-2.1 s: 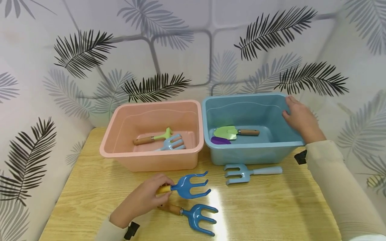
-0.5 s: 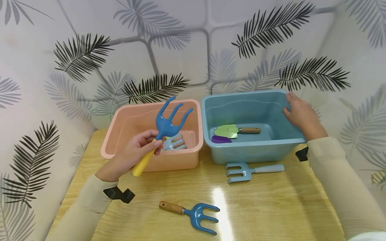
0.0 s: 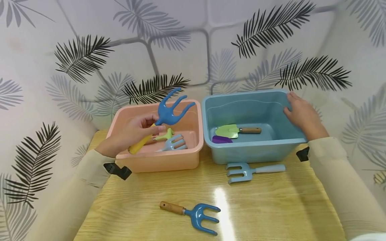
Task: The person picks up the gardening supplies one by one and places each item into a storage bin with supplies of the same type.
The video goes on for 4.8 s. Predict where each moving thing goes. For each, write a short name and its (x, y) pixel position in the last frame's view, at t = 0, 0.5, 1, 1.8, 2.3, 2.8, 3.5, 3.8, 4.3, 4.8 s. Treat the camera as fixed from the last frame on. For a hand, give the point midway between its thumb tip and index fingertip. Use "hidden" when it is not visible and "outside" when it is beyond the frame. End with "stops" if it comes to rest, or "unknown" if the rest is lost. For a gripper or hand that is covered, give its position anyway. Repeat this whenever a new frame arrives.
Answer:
blue hand rake with yellow handle: (159, 123) (158, 119) (163, 128) (169, 141) (174, 149) hidden hidden hidden hidden hidden
left hand: (166, 127) (166, 124) (167, 130) (170, 139) (170, 137) (174, 128) (176, 134) (182, 150) (188, 196) (188, 208)

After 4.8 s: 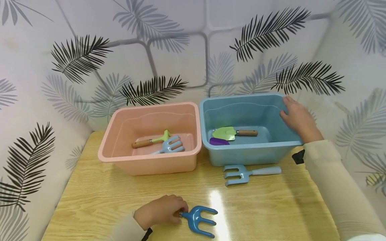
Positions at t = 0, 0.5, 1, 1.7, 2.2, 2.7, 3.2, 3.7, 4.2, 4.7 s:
blue hand rake with wooden handle: (187, 216) (187, 215) (187, 215) (187, 212) (183, 198) (164, 173) (153, 145) (150, 129) (150, 126) (154, 126)
left hand: (185, 210) (187, 208) (187, 208) (190, 208) (184, 195) (167, 172) (157, 148) (156, 135) (156, 131) (159, 131)

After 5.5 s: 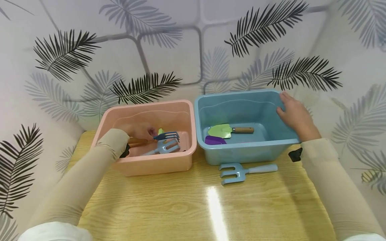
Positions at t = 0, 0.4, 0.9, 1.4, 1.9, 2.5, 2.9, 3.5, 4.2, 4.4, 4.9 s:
blue hand rake with wooden handle: (155, 138) (156, 141) (154, 148) stops
light blue hand rake with pale handle: (247, 171) (247, 171) (247, 171) (247, 171) (247, 171) (247, 171) (247, 171) (248, 171) (248, 187) (245, 189) (238, 187)
left hand: (156, 137) (159, 139) (160, 139) (163, 125) (183, 135) (232, 180) (246, 174) (246, 167) (245, 184) (244, 186) (240, 184)

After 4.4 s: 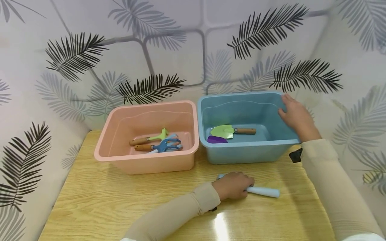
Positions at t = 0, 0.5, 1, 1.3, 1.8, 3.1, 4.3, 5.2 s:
light blue hand rake with pale handle: (247, 189) (239, 187) (220, 179) (213, 179) (206, 174) (144, 105) (154, 135) (151, 141)
left hand: (245, 186) (241, 183) (223, 175) (217, 174) (210, 168) (154, 99) (165, 133) (162, 121)

